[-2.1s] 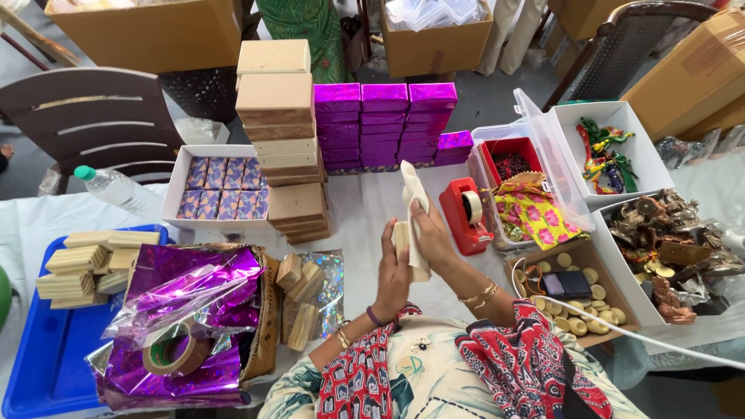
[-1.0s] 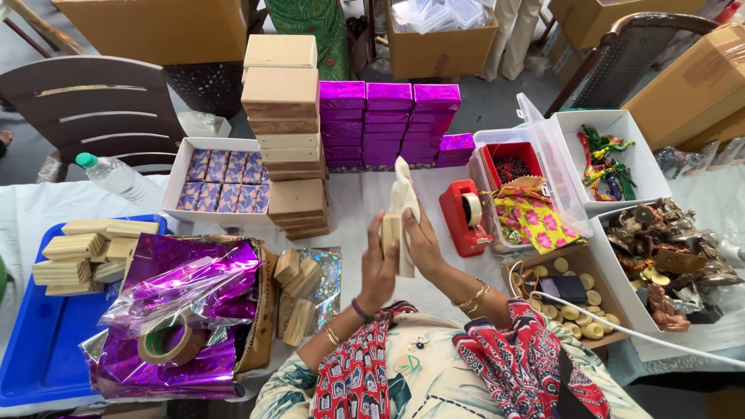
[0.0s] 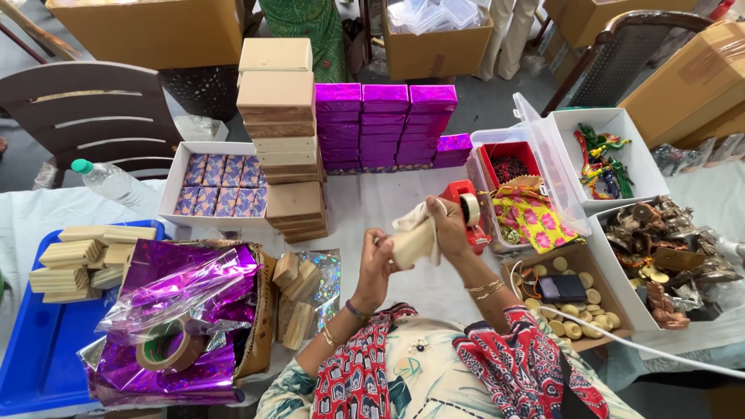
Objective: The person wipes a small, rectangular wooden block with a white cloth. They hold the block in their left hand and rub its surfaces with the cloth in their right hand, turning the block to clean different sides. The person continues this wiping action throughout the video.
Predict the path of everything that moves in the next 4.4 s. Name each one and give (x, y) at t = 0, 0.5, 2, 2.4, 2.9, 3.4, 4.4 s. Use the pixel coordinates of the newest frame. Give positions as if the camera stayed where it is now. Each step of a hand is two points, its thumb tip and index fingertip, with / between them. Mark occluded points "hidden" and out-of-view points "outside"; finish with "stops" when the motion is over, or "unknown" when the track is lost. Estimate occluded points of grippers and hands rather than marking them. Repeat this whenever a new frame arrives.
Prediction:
small rectangular wooden block: (410, 246) (384, 229) (406, 240) (402, 224) (412, 239) (414, 255) (398, 237)
white cloth: (418, 225) (392, 220) (415, 191) (420, 195) (421, 187) (403, 234) (408, 207)
left hand: (390, 239)/(384, 233) (383, 235)/(384, 217) (399, 246)/(395, 221) (390, 233)/(401, 207) (398, 241)/(412, 221) (406, 245)/(406, 221) (398, 230)/(392, 213)
right hand: (433, 197)/(422, 214) (390, 256)/(393, 222) (407, 212)/(418, 175) (415, 223)/(421, 187) (419, 214)/(427, 178) (407, 211)/(405, 215) (409, 211)/(408, 185)

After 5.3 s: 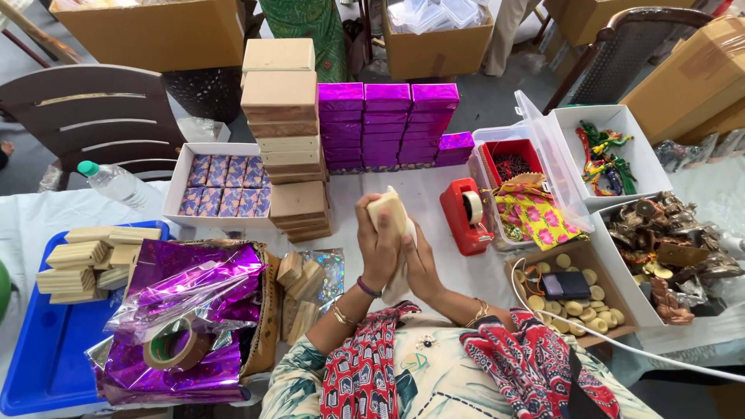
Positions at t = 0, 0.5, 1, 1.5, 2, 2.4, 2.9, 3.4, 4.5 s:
small rectangular wooden block: (384, 216) (372, 216) (389, 220) (386, 223) (393, 220) (398, 219) (412, 213) (405, 196) (448, 213)
white cloth: (402, 233) (395, 231) (403, 215) (403, 224) (410, 210) (427, 241) (424, 189) (418, 201) (451, 181)
left hand: (386, 212)/(382, 200) (367, 211)/(365, 199) (389, 222)/(380, 204) (395, 230)/(381, 211) (385, 224)/(379, 206) (391, 218)/(379, 204) (413, 210)/(413, 199) (398, 197)/(398, 177) (446, 208)/(438, 190)
right hand: (411, 231)/(401, 210) (397, 237)/(394, 212) (412, 239)/(403, 212) (415, 241)/(403, 213) (415, 239)/(411, 207) (434, 229)/(420, 211) (432, 221)/(427, 200) (432, 232)/(423, 202) (458, 179)/(451, 151)

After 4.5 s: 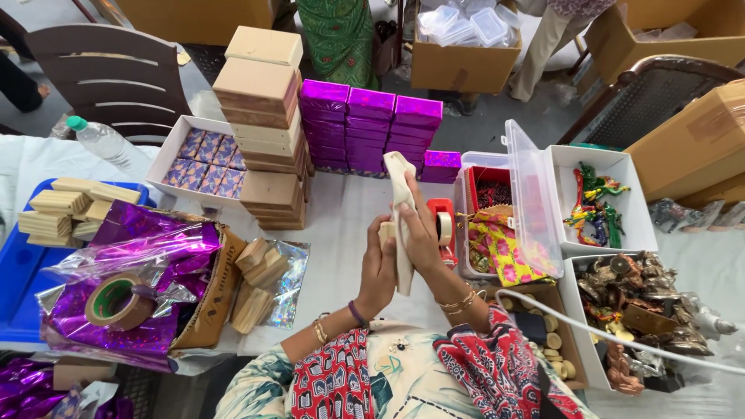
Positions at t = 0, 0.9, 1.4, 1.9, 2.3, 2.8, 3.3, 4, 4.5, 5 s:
small rectangular wooden block: (389, 239) (381, 242) (376, 232) (381, 248) (385, 218) (375, 202) (367, 204) (385, 240) (363, 227) hidden
white cloth: (400, 206) (390, 215) (398, 212) (383, 220) (389, 224) (391, 221) (362, 227) (385, 232) (361, 235) (360, 233)
left hand: (386, 234)/(386, 213) (378, 240)/(376, 218) (374, 231)/(373, 212) (377, 237)/(368, 205) (380, 220)/(377, 195) (372, 198)/(378, 185) (369, 217)/(377, 201) (381, 240)/(391, 227) (376, 237)/(391, 225) (383, 249)/(392, 224)
right hand: (404, 206)/(408, 176) (400, 214)/(397, 188) (393, 233)/(407, 199) (384, 232)/(390, 212) (411, 214)/(393, 205) (398, 219)/(397, 194) (366, 256)/(369, 216) (383, 209)/(394, 170) (372, 246)/(382, 203) (359, 255)/(359, 219)

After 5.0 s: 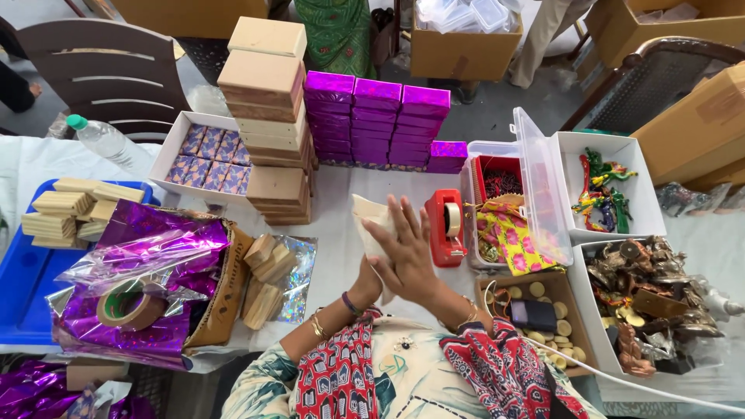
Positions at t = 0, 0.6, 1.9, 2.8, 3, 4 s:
small rectangular wooden block: hidden hidden (389, 248) (387, 234) (405, 262) (383, 223)
white cloth: (372, 233) (399, 268) (392, 264) (385, 273) (410, 247) (395, 254)
left hand: (393, 247)/(401, 223) (410, 265)/(408, 236) (395, 253)/(396, 227) (378, 243)/(395, 227) (392, 244)/(410, 245) (385, 227)/(374, 204)
right hand: (373, 255)/(371, 218) (371, 230)/(371, 206) (383, 229)/(377, 201) (376, 246)/(374, 225) (401, 210)/(395, 204) (390, 226)/(399, 193)

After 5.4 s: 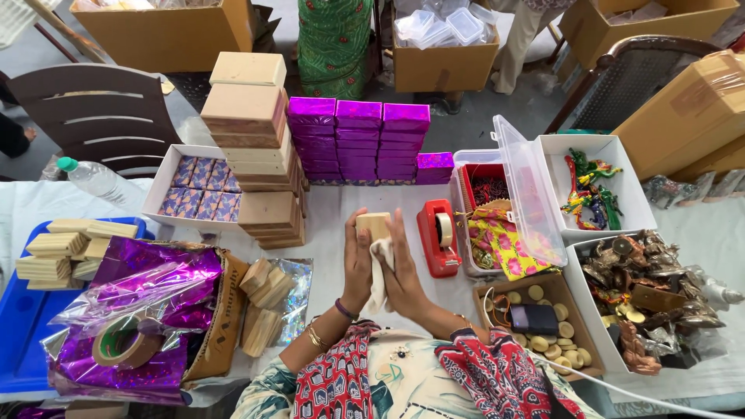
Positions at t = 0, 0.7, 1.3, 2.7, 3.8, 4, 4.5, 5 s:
small rectangular wooden block: (374, 229) (404, 266) (369, 227) (380, 264) (371, 238) (380, 259) (378, 261) (390, 271)
white cloth: (380, 268) (395, 226) (399, 245) (384, 235) (374, 270) (372, 246) (373, 245) (380, 241)
left hand: (363, 233)/(369, 215) (393, 243)/(387, 216) (372, 230)/(349, 220) (378, 250)/(374, 231) (350, 227)/(368, 215) (359, 237)/(376, 223) (361, 240)/(371, 224) (361, 245)/(375, 229)
right hand: (383, 253)/(395, 217) (403, 217)/(413, 181) (397, 238)/(406, 211) (389, 227)/(380, 224) (385, 266)/(374, 236) (378, 244)/(366, 222) (375, 241)/(365, 212) (380, 238)/(372, 208)

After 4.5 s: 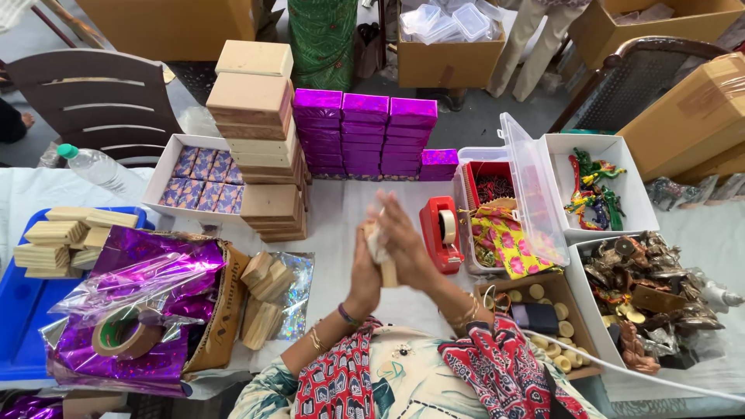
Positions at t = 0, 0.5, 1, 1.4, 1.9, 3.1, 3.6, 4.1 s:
small rectangular wooden block: (383, 258) (395, 268) (384, 266) (383, 266) (378, 260) (354, 235) (384, 264) (359, 234)
white cloth: (378, 242) (386, 238) (381, 241) (377, 241) (376, 242) (367, 241) (384, 222) (368, 262)
left hand: (366, 237)/(376, 221) (366, 242)/(380, 226) (354, 244)/(381, 232) (349, 242)/(377, 229) (351, 236)/(373, 222) (344, 233)/(357, 219) (352, 239)/(379, 230) (343, 228)/(354, 217)
right hand: (380, 238)/(371, 209) (386, 235)/(378, 205) (382, 245)/(380, 213) (378, 247)/(374, 214) (379, 244)/(381, 209) (374, 260)/(362, 235) (396, 238)/(382, 222) (355, 274)/(371, 263)

